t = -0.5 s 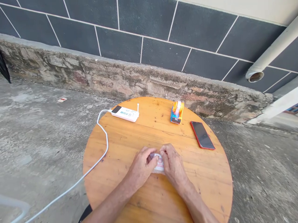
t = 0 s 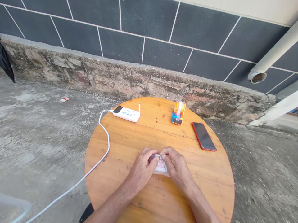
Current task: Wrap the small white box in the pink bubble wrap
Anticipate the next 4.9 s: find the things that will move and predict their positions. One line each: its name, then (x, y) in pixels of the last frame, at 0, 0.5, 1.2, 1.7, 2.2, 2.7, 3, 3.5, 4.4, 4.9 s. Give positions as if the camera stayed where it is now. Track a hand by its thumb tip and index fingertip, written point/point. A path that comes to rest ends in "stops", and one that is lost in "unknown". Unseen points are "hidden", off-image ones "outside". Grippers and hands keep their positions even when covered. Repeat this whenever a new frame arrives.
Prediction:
left hand: (157, 157)/(160, 154) (157, 161)/(161, 155) (157, 161)/(161, 155) (157, 161)/(160, 155) (158, 161)/(160, 153) (155, 177)/(157, 147) (154, 173)/(155, 143) (153, 175)/(156, 144) (149, 168)/(151, 141) (144, 161)/(146, 138)
right hand: (164, 154)/(162, 160) (166, 158)/(160, 159) (168, 161)/(161, 156) (168, 169)/(167, 150) (162, 176)/(162, 154) (163, 179)/(161, 150) (163, 174)/(162, 148) (163, 180)/(163, 147) (165, 168)/(162, 146) (164, 173)/(166, 144)

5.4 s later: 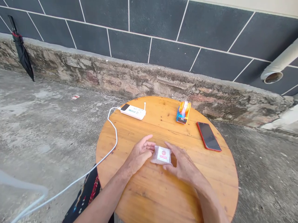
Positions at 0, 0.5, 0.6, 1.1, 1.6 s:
left hand: (153, 153)/(152, 136) (152, 158)/(157, 140) stops

